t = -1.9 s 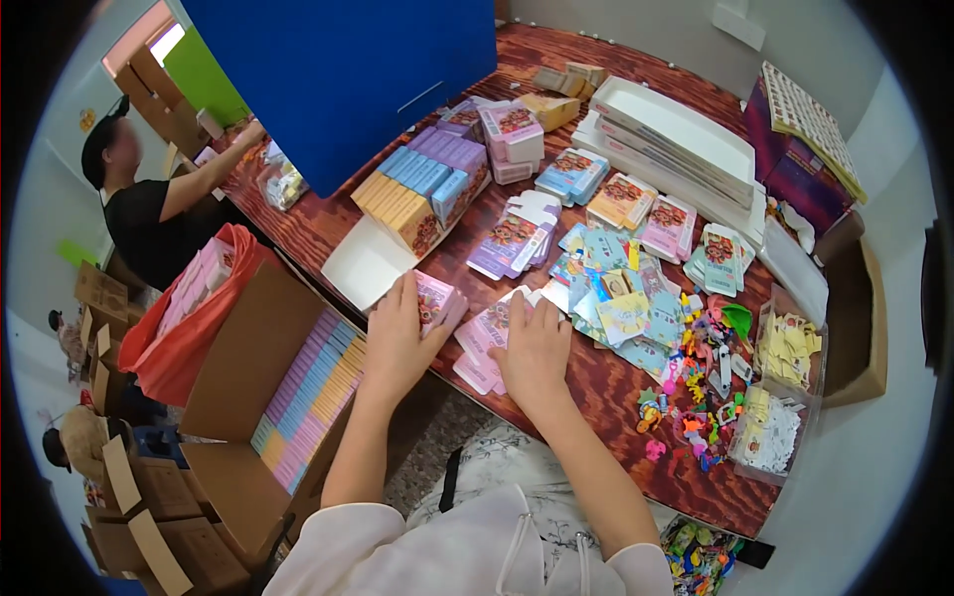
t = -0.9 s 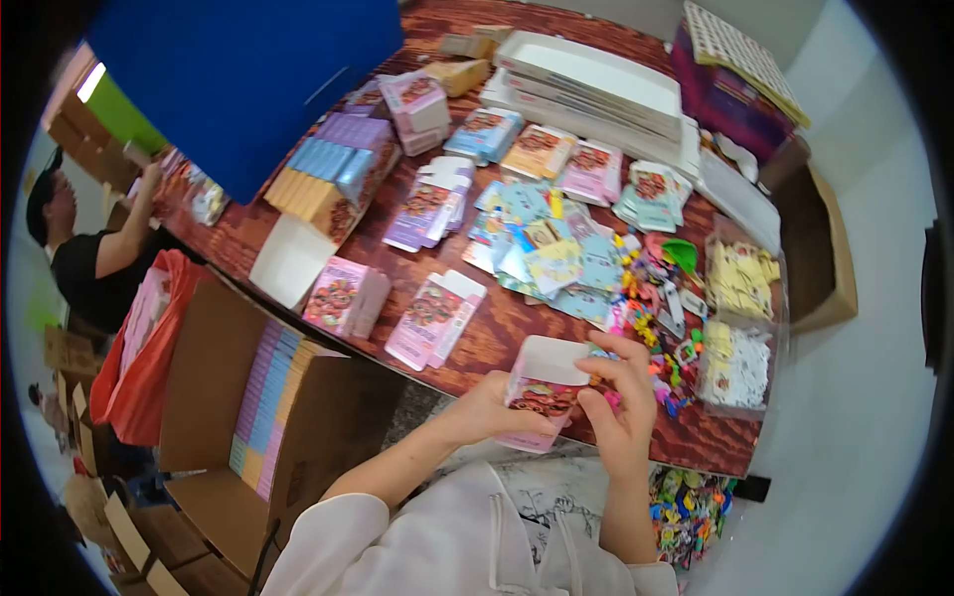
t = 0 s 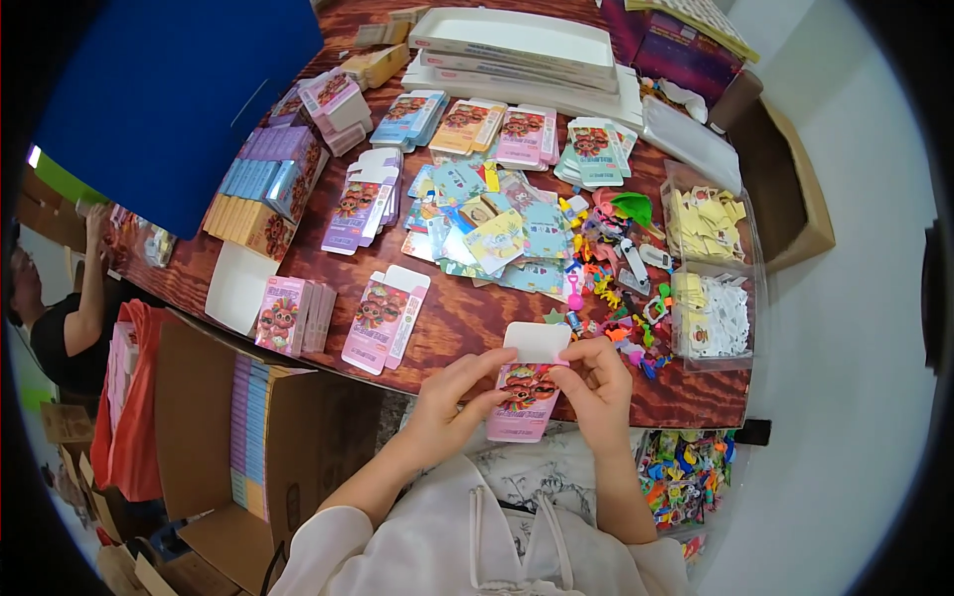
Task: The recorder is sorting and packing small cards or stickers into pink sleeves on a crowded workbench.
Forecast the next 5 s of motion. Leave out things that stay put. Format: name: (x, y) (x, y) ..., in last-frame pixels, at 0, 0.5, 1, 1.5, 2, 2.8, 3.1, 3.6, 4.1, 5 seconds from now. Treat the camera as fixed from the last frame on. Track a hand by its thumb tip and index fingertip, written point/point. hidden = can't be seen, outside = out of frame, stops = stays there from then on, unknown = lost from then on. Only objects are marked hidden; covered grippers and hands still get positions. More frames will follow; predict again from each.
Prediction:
pink printed sleeve box: (526, 390) (519, 399) (520, 406) (515, 396) (458, 324) (478, 331) (487, 341) (504, 363) (493, 350) (491, 349)
pale white card: hidden hidden hidden hidden hidden (581, 269) (559, 327) hidden hidden hidden
small toy in clear packet: (632, 264) (632, 264) (632, 264) (632, 264) (632, 264) (632, 264) (632, 264) (632, 264) (629, 252) (663, 359)
left hand: (497, 395)/(505, 352) (504, 403)/(504, 355) (504, 409)/(505, 354) (488, 386)/(491, 330) (486, 367)/(449, 298) (475, 365)/(456, 298) (475, 373)/(466, 304) (488, 391)/(489, 326) (485, 383)/(475, 319) (489, 388)/(474, 323)
right hand: (553, 375)/(561, 355) (545, 379)/(544, 373) (553, 391)/(544, 371) (552, 369)/(547, 353) (538, 271)/(548, 241) (619, 277)/(616, 292) (587, 335)/(592, 343) (527, 353)/(535, 348) (630, 258)/(635, 242) (656, 339)/(656, 317)

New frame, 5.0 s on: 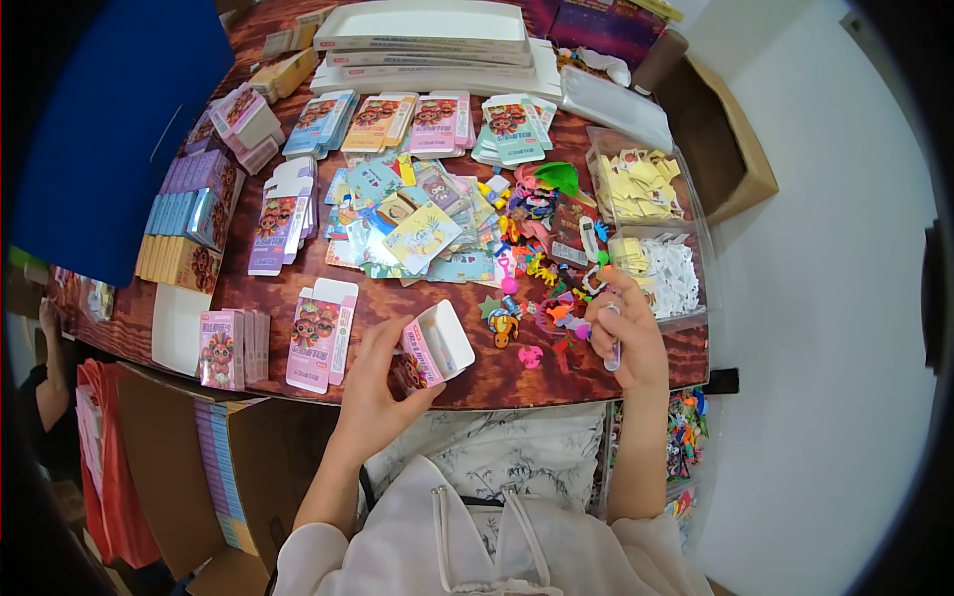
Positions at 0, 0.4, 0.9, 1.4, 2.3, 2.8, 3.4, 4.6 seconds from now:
pink printed sleeve box: (431, 349) (447, 363) (461, 365) (471, 363) (465, 363) (457, 351) (468, 350) (474, 346)
small toy in clear packet: (611, 331) (569, 318) (502, 367) (501, 347) hidden hidden hidden hidden
left hand: (437, 388)/(409, 324) (442, 400)/(425, 327) (455, 397)/(441, 331) (475, 396)/(453, 333) (467, 396)/(443, 327) (464, 396)/(444, 333) (473, 393)/(454, 329) (475, 391)/(461, 326)
right hand: (601, 311)/(598, 289) (564, 320)/(568, 310) (505, 381)/(503, 362) (493, 308)/(471, 300) (483, 370)/(470, 321) (563, 332)/(559, 309) (649, 292)/(656, 288) (665, 278)/(671, 276)

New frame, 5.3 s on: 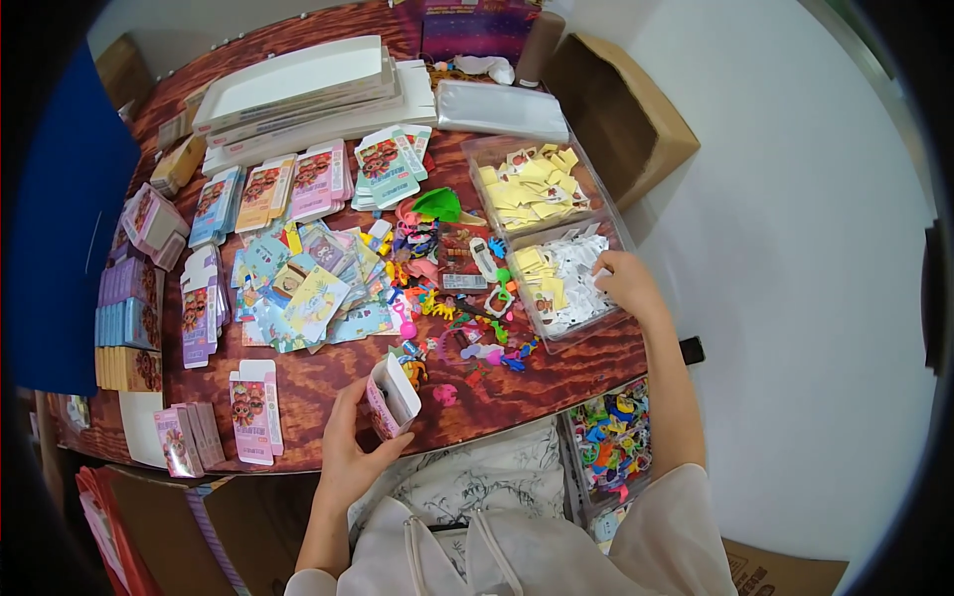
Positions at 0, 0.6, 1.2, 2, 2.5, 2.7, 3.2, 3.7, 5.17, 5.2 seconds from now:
pink printed sleeve box: (391, 398) (395, 401) (403, 404) (383, 407) (351, 410) (377, 407) (406, 446) (407, 438) (262, 454) (257, 449)
small white sticker: (602, 274) (621, 265) (579, 283) (386, 390) hidden hidden hidden hidden hidden hidden
left hand: (408, 439)/(372, 380) (409, 444)/(376, 381) (413, 435)/(380, 381) (401, 427)/(358, 379) (393, 425)/(335, 383) (401, 436)/(351, 387) (406, 461)/(387, 406) (411, 454)/(376, 388) (303, 466)/(221, 411) (297, 465)/(215, 410)
right hand: (600, 282)/(601, 274) (613, 267)/(611, 254) (567, 286)/(569, 282) (404, 400)/(368, 373) (391, 418)/(376, 403) (407, 405)/(411, 363) (436, 418)/(422, 401) (427, 407)/(427, 399) (299, 440)/(271, 414) (297, 442)/(269, 412)

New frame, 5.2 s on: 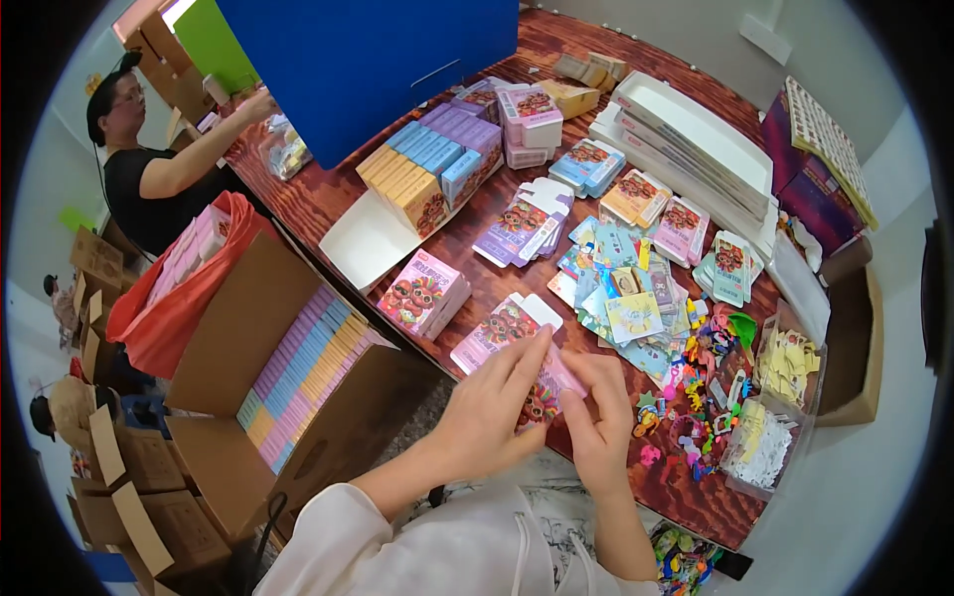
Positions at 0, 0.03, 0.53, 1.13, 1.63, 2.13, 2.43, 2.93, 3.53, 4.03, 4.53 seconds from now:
pink printed sleeve box: (549, 384) (550, 378) (433, 276) (419, 277) stops
pink printed sleeve box: (499, 332) (499, 332) (503, 336) (566, 405) (583, 441) (604, 454) (615, 439) (618, 455) (593, 454) (590, 463) (613, 412)
left hand: (538, 414)/(542, 322) (535, 409)/(536, 316) (442, 324)/(433, 245) (554, 447)/(572, 358) (589, 468)/(602, 449) (619, 434)/(623, 450) (599, 425)/(609, 427) (598, 453)/(630, 420) (580, 454)/(605, 405) (579, 457)/(607, 404) (592, 447)/(612, 370)
right hand: (566, 397)/(568, 362) (564, 397)/(567, 359) (503, 358)/(525, 305) (576, 417)/(587, 412) (621, 455)/(635, 426) (644, 451)/(647, 431) (645, 436)/(648, 426) (650, 448)/(665, 439) (624, 441)/(631, 437) (624, 460)/(628, 440) (659, 419)/(665, 403)

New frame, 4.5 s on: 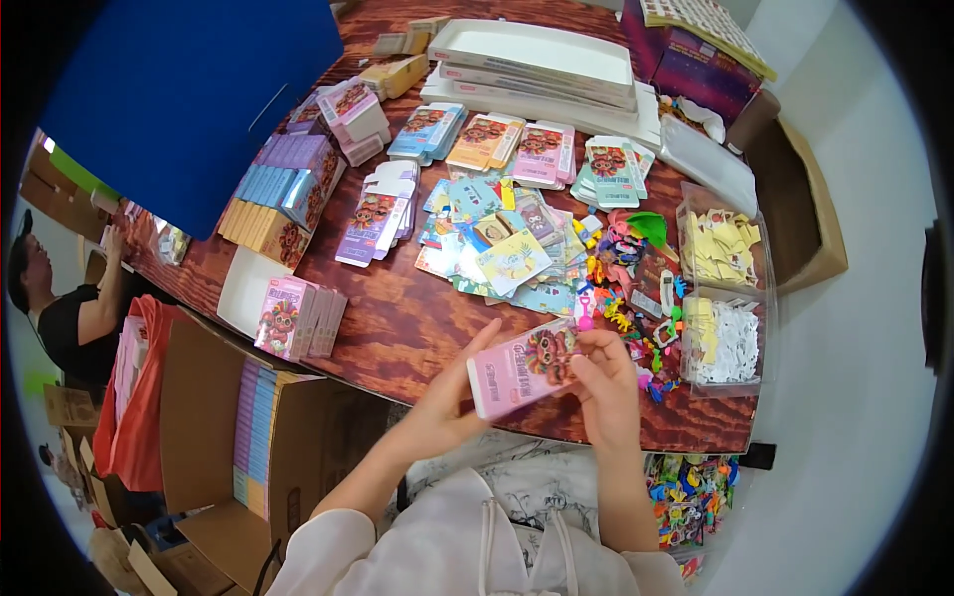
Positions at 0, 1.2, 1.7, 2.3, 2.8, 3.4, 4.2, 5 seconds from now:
pink printed sleeve box: (525, 368) (470, 360) (485, 372) (497, 366) (503, 369) (495, 375) (476, 365) (515, 399)
yellow and light blue card: (513, 261) (562, 315) (529, 365) (523, 366) hidden hidden (483, 366) hidden
dark packet with gray label: (650, 292) (650, 292) (650, 292) (650, 292) (650, 292) (650, 292) (634, 281) (554, 359)
left hand: (511, 413)/(500, 328) (480, 390)/(454, 331) (481, 395)/(478, 341) (488, 394)/(486, 335) (500, 394)/(493, 336) (493, 398)/(482, 343) (489, 399)/(466, 338) (521, 460)/(532, 368)
right hand: (575, 358)/(577, 339) (579, 315)/(574, 313) (553, 348)/(558, 317) (523, 355)/(530, 325) (529, 378)/(526, 352) (504, 396)/(509, 379) (651, 289)/(650, 259) (565, 370)/(571, 331)

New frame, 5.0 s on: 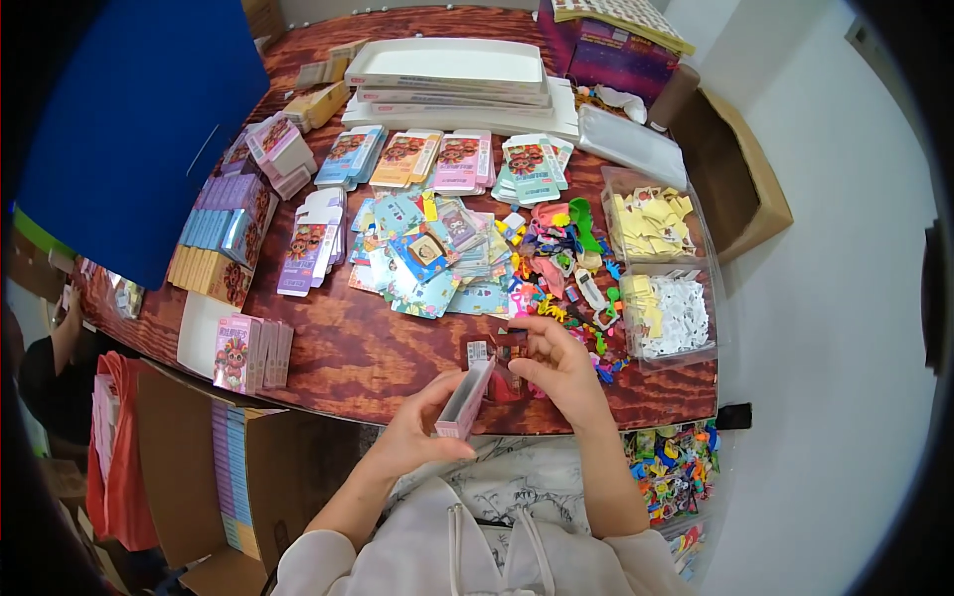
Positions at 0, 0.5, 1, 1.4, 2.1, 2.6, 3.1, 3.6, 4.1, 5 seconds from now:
pink printed sleeve box: (464, 401) (468, 400) (425, 371) (422, 374) (437, 381) (445, 380) (436, 386) (467, 409) (456, 415) (451, 387)
yellow and light blue card: hidden hidden (428, 373) (425, 375) (438, 381) (439, 383) (439, 386) (471, 407) hidden hidden
dark packet with gray label: (498, 358) (492, 355) (611, 325) (600, 298) (537, 293) (466, 366) (515, 361) (506, 360) (490, 374) (487, 394)
left hand: (478, 458)/(478, 369) (479, 459)/(480, 372) (449, 417)/(417, 351) (443, 419)/(412, 353) (455, 418)/(424, 352) (469, 409)/(436, 352) (457, 431)/(431, 363) (467, 469)/(475, 386) (461, 477)/(467, 385) (449, 415)/(432, 362)
right hand: (510, 366)/(511, 328) (496, 371)/(489, 356) (611, 334)/(614, 317) (584, 311)/(584, 288) (532, 296)/(541, 285) (470, 375)/(470, 346) (506, 367)/(514, 330) (507, 380)/(513, 353) (501, 397)/(502, 389) (506, 399)/(507, 380)

